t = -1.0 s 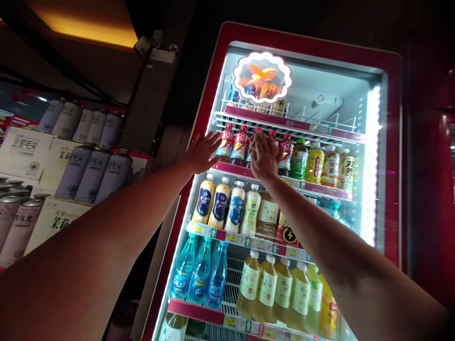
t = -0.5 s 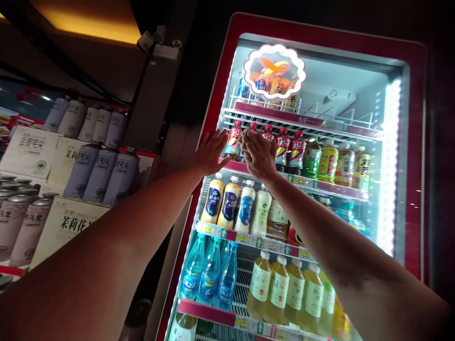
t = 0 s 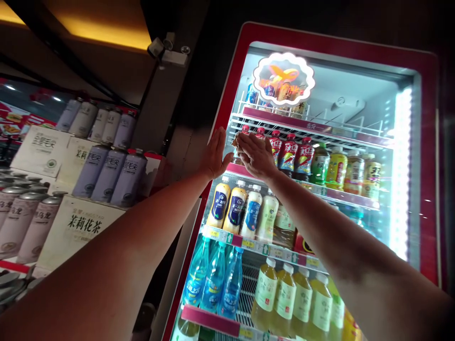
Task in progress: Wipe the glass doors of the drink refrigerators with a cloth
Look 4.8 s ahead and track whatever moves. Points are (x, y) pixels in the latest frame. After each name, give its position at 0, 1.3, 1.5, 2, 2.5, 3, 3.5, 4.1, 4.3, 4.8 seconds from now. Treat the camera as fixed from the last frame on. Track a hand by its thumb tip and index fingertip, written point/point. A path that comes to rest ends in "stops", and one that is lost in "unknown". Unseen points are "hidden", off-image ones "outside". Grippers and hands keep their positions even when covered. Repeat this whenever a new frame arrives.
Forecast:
small brownish wiping cloth: (243, 148) (213, 143) (221, 126) (224, 125) (249, 131) (279, 130) (293, 139) (313, 149) (334, 147) (349, 154)
left hand: (233, 154)/(226, 131) (227, 167)/(205, 143) (227, 167)/(207, 140) (230, 160)/(219, 129) (244, 138)/(230, 118) (253, 143)/(244, 125) (251, 146)/(250, 130) (275, 145)/(262, 129) (296, 154)/(298, 133) (325, 166)/(322, 147)
right hand: (240, 151)/(234, 136) (214, 148)/(205, 135) (219, 136)/(214, 120) (225, 130)/(219, 117) (245, 134)/(240, 118) (270, 136)/(270, 117) (291, 142)/(288, 124) (311, 154)/(305, 139) (328, 152)/(326, 134) (348, 162)/(346, 143)

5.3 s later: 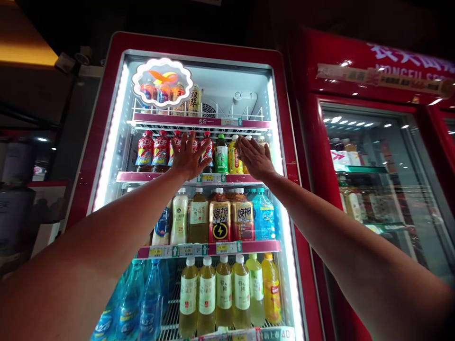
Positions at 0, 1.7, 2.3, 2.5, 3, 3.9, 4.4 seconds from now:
small brownish wiping cloth: (245, 149) hidden (281, 126) (265, 124) (269, 131) (247, 126) (232, 123)
left hand: (211, 157)/(209, 141) (241, 154)/(236, 136) (240, 149)/(234, 136) (233, 139)/(232, 132) (234, 139)/(232, 123) (226, 147)/(221, 123) (208, 144)/(204, 122)

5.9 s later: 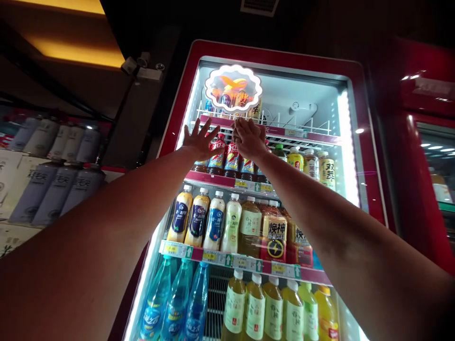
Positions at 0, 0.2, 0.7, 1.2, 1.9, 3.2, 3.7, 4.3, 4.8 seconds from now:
small brownish wiping cloth: (242, 130) (242, 131) (232, 127) (219, 124) (206, 127) (173, 118) (192, 119) (232, 117) (261, 122)
left hand: (225, 149)/(218, 126) (219, 148)/(212, 124) (215, 148)/(207, 125) (211, 149)/(199, 124) (201, 151)/(188, 124) (189, 154)/(166, 121) (191, 150)/(182, 130) (215, 132)/(213, 112) (233, 133)/(223, 119)
right hand: (237, 136)/(236, 118) (236, 135)/(233, 118) (227, 130)/(226, 115) (213, 129)/(213, 114) (201, 134)/(198, 120) (168, 124)/(165, 112) (191, 125)/(183, 111) (228, 119)/(228, 106) (261, 124)/(258, 111)

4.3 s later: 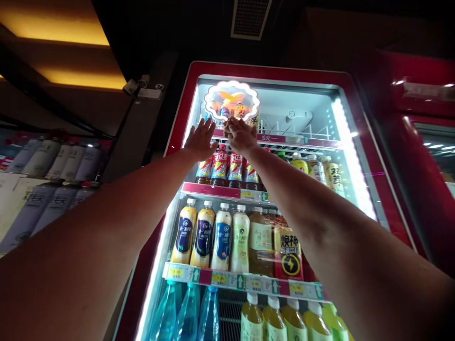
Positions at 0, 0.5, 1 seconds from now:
small brownish wiping cloth: (232, 128) (262, 131) hidden
left hand: (217, 143)/(214, 124) (235, 143)/(224, 130) (249, 141)/(230, 126)
right hand: (229, 130)/(228, 118) (262, 133)/(258, 120) unknown

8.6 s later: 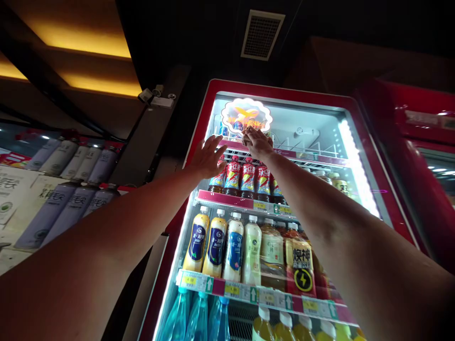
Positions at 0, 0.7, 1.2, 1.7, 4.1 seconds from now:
small brownish wiping cloth: (250, 137) (217, 125) (203, 131) (238, 133) hidden
left hand: (225, 162)/(226, 147) (224, 172)/(223, 154) (224, 172)/(223, 154) (230, 165)/(223, 155) (323, 178)/(310, 162)
right hand: (247, 142)/(245, 129) (216, 128)/(211, 123) (205, 135)/(199, 128) (233, 140)/(224, 137) unknown

